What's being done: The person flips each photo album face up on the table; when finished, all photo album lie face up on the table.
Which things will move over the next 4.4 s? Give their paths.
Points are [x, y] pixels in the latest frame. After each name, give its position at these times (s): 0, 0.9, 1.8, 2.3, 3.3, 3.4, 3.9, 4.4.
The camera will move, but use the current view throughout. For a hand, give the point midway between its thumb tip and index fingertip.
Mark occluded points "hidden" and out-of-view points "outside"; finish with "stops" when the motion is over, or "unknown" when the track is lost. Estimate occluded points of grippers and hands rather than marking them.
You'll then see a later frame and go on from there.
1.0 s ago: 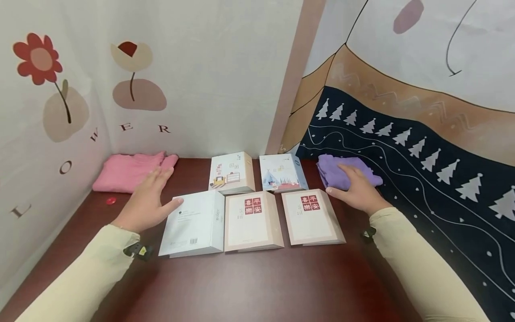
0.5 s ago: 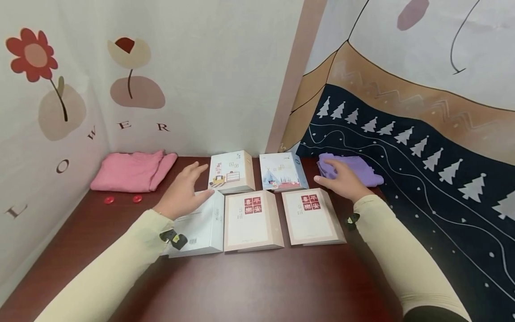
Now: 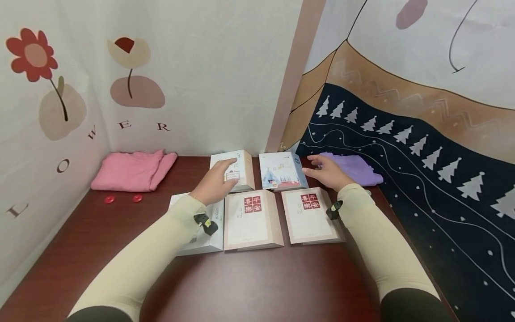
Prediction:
left hand: [230, 168] [264, 170] [258, 171] [256, 170] [268, 166] [267, 164] [266, 153] [271, 156]
right hand: [299, 163] [285, 168] [287, 166] [290, 166] [291, 165] [289, 163] [277, 156] [279, 148]

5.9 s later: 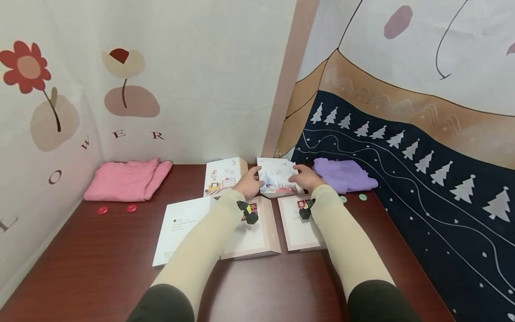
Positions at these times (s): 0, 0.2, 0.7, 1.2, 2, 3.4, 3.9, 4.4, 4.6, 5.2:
left hand: [255, 173] [253, 173] [224, 167] [201, 170] [198, 177] [195, 160] [210, 162] [207, 174] [203, 175] [194, 176]
right hand: [284, 173] [280, 172] [262, 169] [237, 171] [227, 178] [219, 172] [224, 155] [236, 169] [237, 171] [229, 171]

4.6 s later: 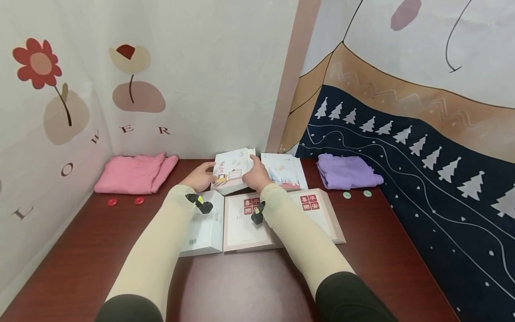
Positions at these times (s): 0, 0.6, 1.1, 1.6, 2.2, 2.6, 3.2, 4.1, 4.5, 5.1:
white photo album with small text: [196, 223] [196, 223] [196, 223] [193, 221] [191, 222] [184, 217] [189, 218] [197, 221] [190, 221] [191, 220]
left hand: [208, 170] [199, 171] [179, 188] [162, 214] [161, 219] [153, 206] [167, 201] [164, 213] [163, 213] [181, 210]
right hand: [241, 166] [233, 166] [217, 187] [200, 212] [197, 217] [192, 220] [190, 205] [207, 212] [202, 211] [239, 198]

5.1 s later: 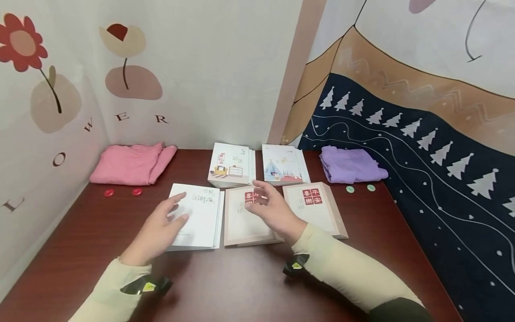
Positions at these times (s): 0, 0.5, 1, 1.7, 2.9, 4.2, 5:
left hand: [179, 205] [220, 215] [227, 209] [229, 205] [235, 206] [264, 206] [291, 217]
right hand: [241, 193] [262, 203] [263, 208] [260, 208] [274, 204] [312, 198] [322, 207]

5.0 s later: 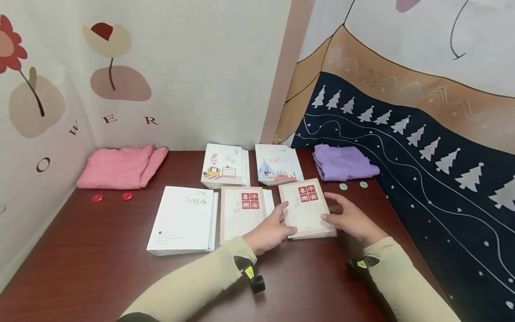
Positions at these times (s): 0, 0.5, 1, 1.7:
left hand: [286, 216] [286, 211] [282, 208] [287, 204]

